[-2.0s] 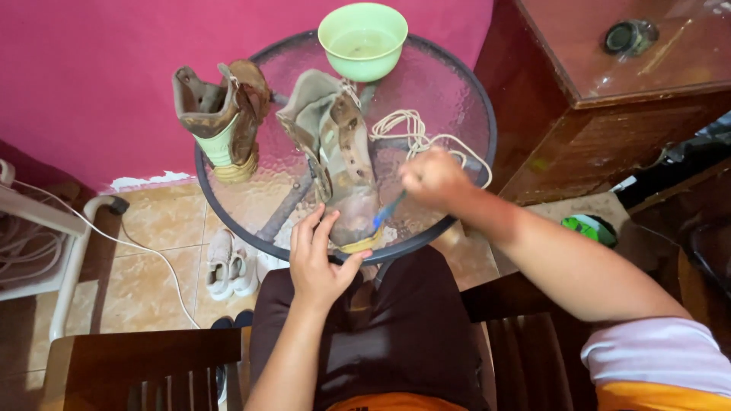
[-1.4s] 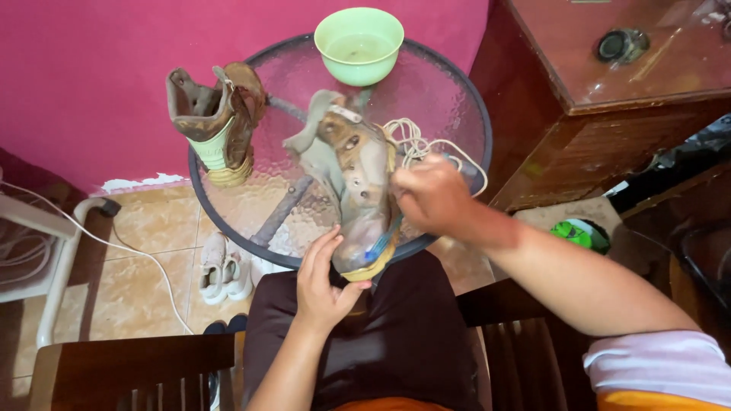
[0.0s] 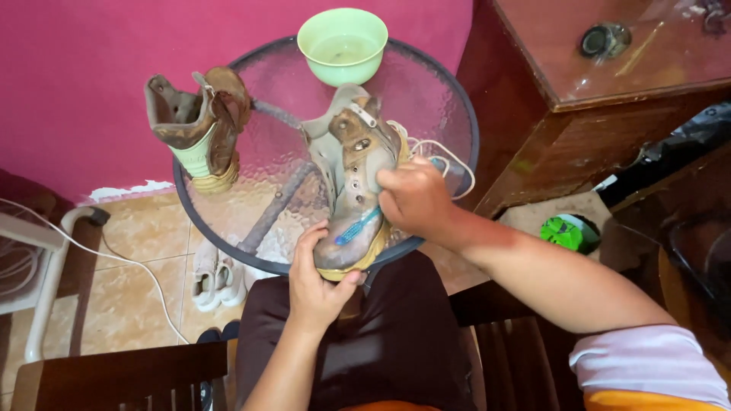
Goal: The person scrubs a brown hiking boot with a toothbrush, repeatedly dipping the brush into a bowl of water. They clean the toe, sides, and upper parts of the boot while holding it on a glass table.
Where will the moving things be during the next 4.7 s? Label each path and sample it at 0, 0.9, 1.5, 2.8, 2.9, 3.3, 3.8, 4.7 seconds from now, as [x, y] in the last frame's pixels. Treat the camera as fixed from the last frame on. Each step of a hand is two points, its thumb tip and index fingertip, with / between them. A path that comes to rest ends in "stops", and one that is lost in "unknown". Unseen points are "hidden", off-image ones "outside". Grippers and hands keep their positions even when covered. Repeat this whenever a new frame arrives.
brown hiking boot with side zipper: [354, 183] [341, 177] [341, 175] [344, 174] [348, 176] [350, 177] [343, 177] [340, 174]
blue toothbrush: [368, 218] [380, 180] [362, 213] [384, 195] [374, 208] [383, 189] [382, 165] [382, 160]
left hand: [361, 274]/[326, 230] [315, 253]/[306, 219] [312, 254]/[305, 218] [314, 255]/[307, 218] [315, 256]/[308, 219] [319, 255]/[309, 222] [318, 254]/[308, 224] [308, 251]/[303, 222]
right hand: [385, 192]/[393, 197] [383, 175]/[404, 172] [367, 208]/[394, 195] [386, 204]/[406, 185] [377, 209]/[392, 191] [381, 197]/[402, 179] [399, 167]/[395, 161] [410, 170]/[404, 167]

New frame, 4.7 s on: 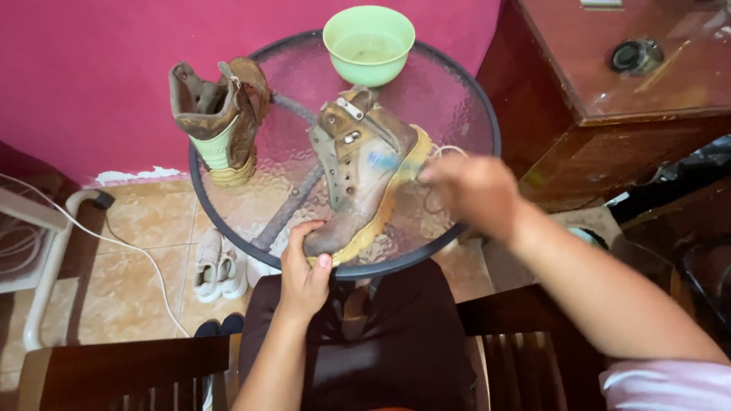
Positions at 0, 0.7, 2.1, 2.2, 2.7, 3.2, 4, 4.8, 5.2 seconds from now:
brown hiking boot with side zipper: [362, 178] [377, 187] [373, 182] [365, 177] [360, 176] [319, 179] [334, 184] [347, 182] [322, 167]
blue toothbrush: [404, 166] [397, 198] [403, 191] [414, 163] [378, 218] [392, 158] [373, 200] [423, 141] [422, 64]
left hand: [325, 255]/[320, 225] [341, 269]/[331, 235] [327, 256]/[323, 226] [315, 250]/[313, 224] [321, 258]/[313, 226] [282, 265]/[275, 229] [286, 272]/[281, 229] [316, 247]/[288, 224] [301, 241]/[272, 215]
right hand: [432, 178]/[426, 175] [422, 204]/[431, 201] [429, 202]/[423, 191] [436, 177]/[434, 167] [400, 218]/[395, 209] [409, 171]/[410, 162] [403, 214]/[399, 209] [445, 156]/[447, 148] [445, 69]/[441, 74]

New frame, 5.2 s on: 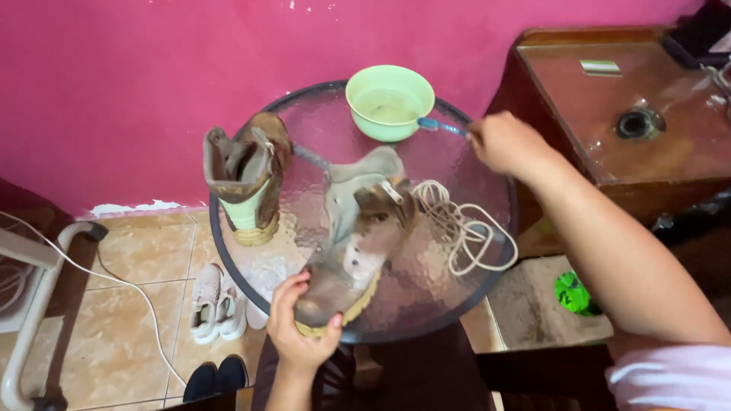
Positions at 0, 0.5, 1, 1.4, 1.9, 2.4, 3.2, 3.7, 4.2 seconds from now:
brown hiking boot with side zipper: [359, 236] [350, 234] [339, 226] [340, 240] [344, 240] [345, 250] [368, 246] [369, 243] [376, 248]
blue toothbrush: [449, 129] [394, 103] [403, 139] [412, 208] [420, 205] [415, 208] [419, 198] [391, 211] [424, 191]
left hand: [339, 315]/[307, 285] [329, 313]/[300, 284] [296, 296]/[278, 275] [285, 310]/[279, 293] [293, 310]/[286, 296] [310, 334]/[292, 312] [345, 331]/[321, 311] [342, 329]/[318, 307] [345, 333]/[325, 310]
right hand: [473, 136]/[467, 139] [413, 96]/[416, 92] [427, 158]/[425, 169] [437, 223]/[430, 229] [442, 218]/[444, 227] [437, 224]/[448, 240] [446, 216]/[443, 238] [427, 229]/[419, 247] [449, 211]/[443, 213]

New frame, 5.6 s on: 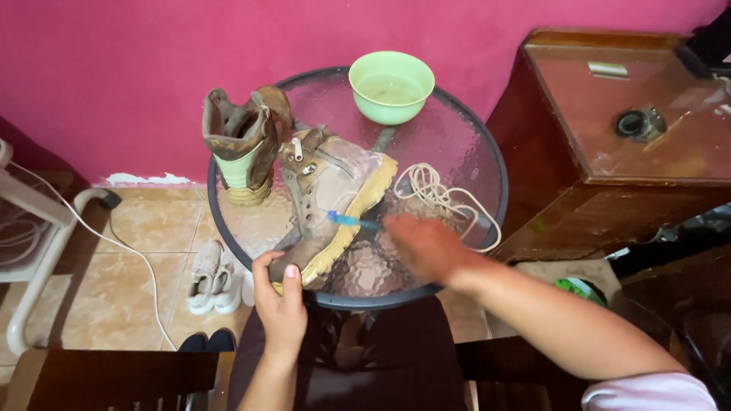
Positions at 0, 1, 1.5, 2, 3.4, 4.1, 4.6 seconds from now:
brown hiking boot with side zipper: [331, 203] [348, 205] [360, 215] [367, 217] [361, 213] [332, 202] [325, 198]
blue toothbrush: [361, 224] [359, 245] [371, 256] [383, 245] [386, 226] [371, 210] [378, 194]
left hand: [288, 269]/[282, 257] [315, 281]/[300, 262] [340, 287]/[315, 266] [345, 287]/[319, 265] [344, 284]/[316, 266] [312, 273]/[291, 260] [302, 271]/[284, 257]
right hand: [396, 243]/[381, 229] [409, 266]/[394, 251] [429, 271]/[406, 260] [431, 267]/[395, 245] [409, 223]/[407, 231] [401, 231]/[399, 228] [404, 214]/[402, 209]

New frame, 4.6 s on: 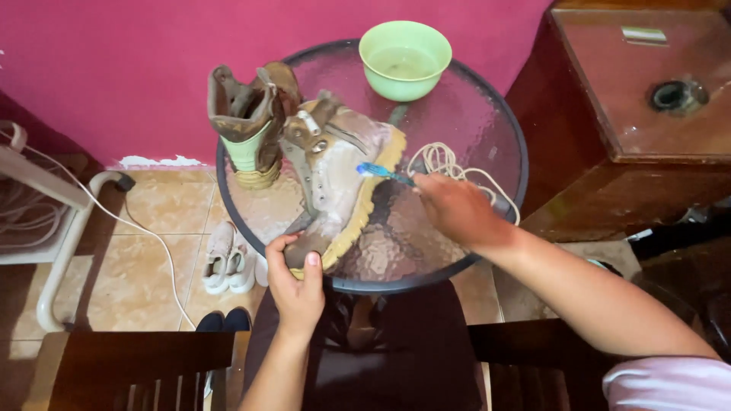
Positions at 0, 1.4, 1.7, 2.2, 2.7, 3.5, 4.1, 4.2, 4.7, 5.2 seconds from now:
brown hiking boot with side zipper: [335, 178] [352, 184] [357, 184] [358, 183] [345, 176] [346, 176] [348, 175] [349, 178] [361, 178] [377, 187]
blue toothbrush: [389, 175] [405, 157] [398, 177] [411, 154] [390, 172] [393, 169] [397, 165] [357, 250] [399, 165] [402, 181]
left hand: [312, 253]/[294, 239] [321, 263]/[305, 244] [322, 262]/[306, 244] [321, 255]/[305, 237] [315, 250]/[298, 235] [321, 253]/[302, 237] [325, 252]/[306, 237] [316, 254]/[301, 238] [339, 257]/[315, 239] [360, 264]/[329, 242]
right hand: [417, 195]/[414, 191] [432, 181]/[424, 203] [438, 199]/[431, 214] [448, 180]/[434, 190] [421, 202]/[409, 194] [420, 194]/[416, 191] [415, 202]/[426, 201] [421, 196]/[430, 195] [428, 198]/[427, 189] [450, 205]/[442, 188]

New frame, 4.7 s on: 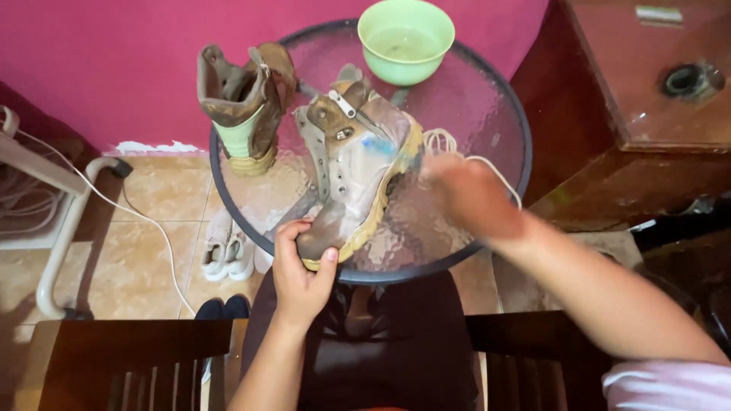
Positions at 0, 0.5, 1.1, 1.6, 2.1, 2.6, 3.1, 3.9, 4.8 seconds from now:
brown hiking boot with side zipper: [354, 167] [370, 176] [391, 188] [388, 190] [387, 184] [406, 190] [393, 190] [390, 184] [383, 181]
blue toothbrush: [395, 153] [398, 170] [424, 161] [402, 201] [433, 176] [468, 116] [433, 147] [413, 156] [428, 135]
left hand: [331, 249]/[307, 230] [352, 257]/[321, 233] [375, 270]/[348, 246] [371, 268]/[345, 243] [371, 267]/[346, 244] [393, 180]/[399, 148] [404, 149]/[420, 146] [389, 148]/[408, 144] [373, 146]/[390, 140]
right hand: [425, 188]/[424, 178] [447, 194]/[439, 176] [470, 200]/[467, 183] [447, 216]/[449, 214] [480, 183]/[480, 185] [492, 143]/[484, 132] [469, 166]/[464, 152] [446, 176]/[438, 161] [461, 156]/[454, 139]

